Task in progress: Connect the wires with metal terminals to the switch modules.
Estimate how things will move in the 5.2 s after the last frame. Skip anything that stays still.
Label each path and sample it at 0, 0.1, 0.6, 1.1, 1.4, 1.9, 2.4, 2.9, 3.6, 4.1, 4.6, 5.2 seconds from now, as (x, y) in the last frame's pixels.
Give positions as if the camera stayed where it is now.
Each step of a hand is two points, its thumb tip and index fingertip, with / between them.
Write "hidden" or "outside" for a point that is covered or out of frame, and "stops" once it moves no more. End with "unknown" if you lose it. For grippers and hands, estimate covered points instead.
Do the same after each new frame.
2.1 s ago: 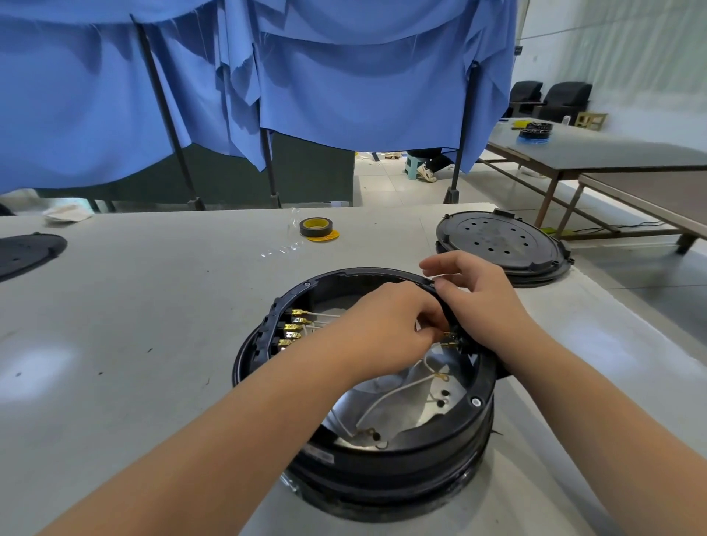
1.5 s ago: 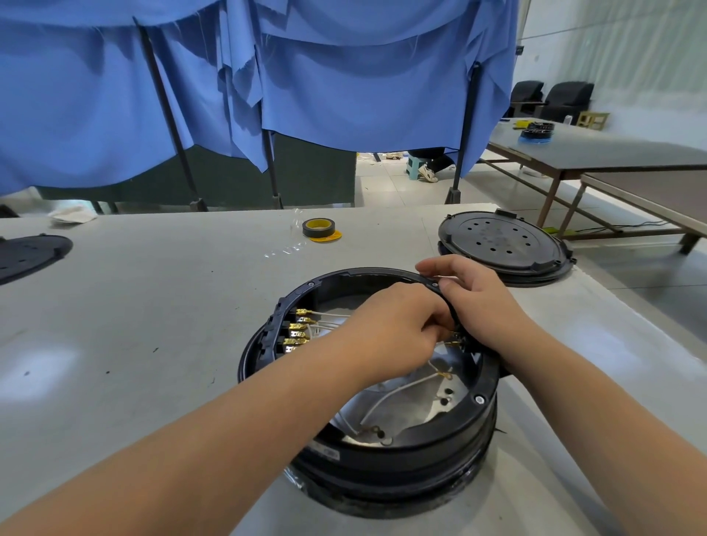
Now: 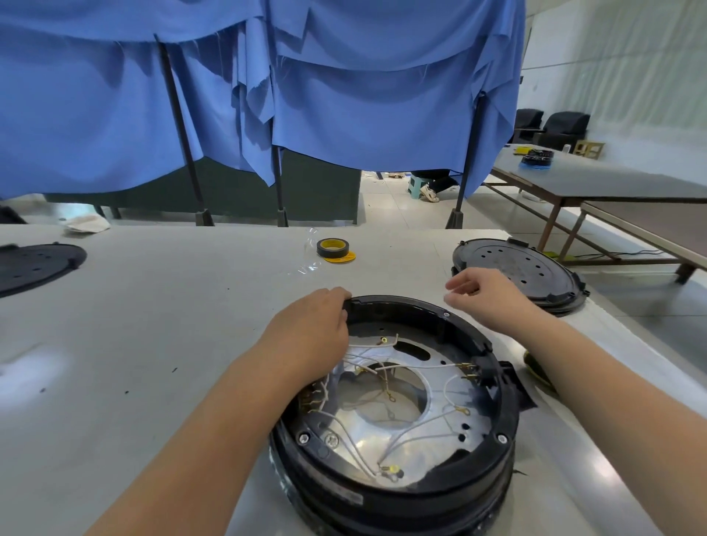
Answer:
short white wire with brass terminals: hidden hidden hidden (429, 289) (449, 308) (417, 276) (373, 356) (355, 355) (341, 375) (339, 393) (337, 395) (325, 393)
left hand: (346, 304)/(352, 288) (346, 305)/(351, 289) (346, 305)/(350, 291) (349, 306)/(352, 288) (350, 306)/(353, 287) (377, 288)/(376, 277) (353, 358)/(353, 346) (346, 347)/(343, 355) (320, 325)/(301, 347) (303, 366)/(260, 417) (304, 377)/(262, 423) (306, 377)/(261, 423)
right hand: (445, 296)/(444, 289) (444, 315)/(438, 306) (426, 318)/(423, 319) (440, 302)/(440, 310) (462, 330)/(457, 332) (423, 292)/(422, 294) (391, 377)/(390, 377) (362, 370)/(357, 372) (340, 385)/(332, 386) (336, 404)/(333, 406) (333, 404)/(328, 412) (304, 403)/(313, 406)

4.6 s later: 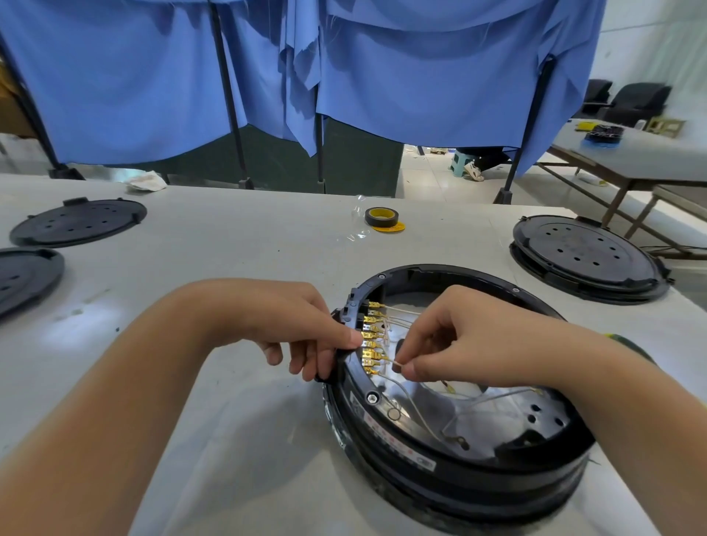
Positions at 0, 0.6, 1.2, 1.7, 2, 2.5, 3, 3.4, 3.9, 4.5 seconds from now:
round black appliance housing: (455, 396) (455, 397) (453, 397) (453, 398) (432, 394) (437, 390) (437, 393) (441, 390) (441, 390) (415, 392)
short white wire with brass terminals: (392, 361) (381, 358) (377, 357) (379, 356) (384, 370) (384, 370) (384, 370) (384, 370) (384, 370) hidden
short white wire with brass terminals: hidden hidden hidden hidden hidden (505, 297) (510, 292) (464, 243) (440, 264) (490, 361)
left hand: (365, 339)/(324, 378) (368, 339)/(324, 379) (367, 336)/(325, 379) (364, 339)/(323, 377) (335, 341)/(294, 359) (449, 315)/(440, 257) (445, 304)/(432, 264) (455, 238)/(446, 233) (440, 231)/(444, 217) (497, 347)/(525, 351)
right hand: (396, 368)/(392, 375) (368, 363)/(377, 367) (362, 362)/(374, 365) (367, 363)/(375, 360) (466, 275)/(466, 273) (506, 305)/(512, 309) (535, 306)/(535, 315) (471, 253)/(477, 264) (463, 251)/(468, 268) (528, 307)/(503, 294)

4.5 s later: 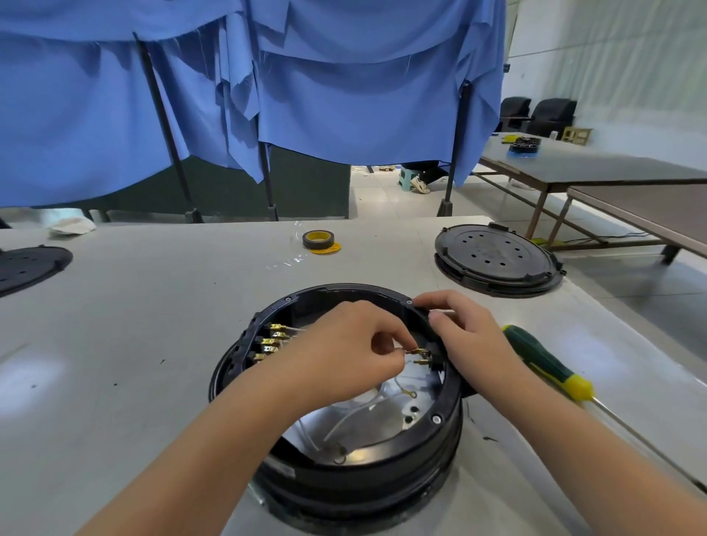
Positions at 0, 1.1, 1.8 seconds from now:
left hand: (400, 352)/(424, 351) (422, 346)/(428, 353) (423, 344)/(429, 353)

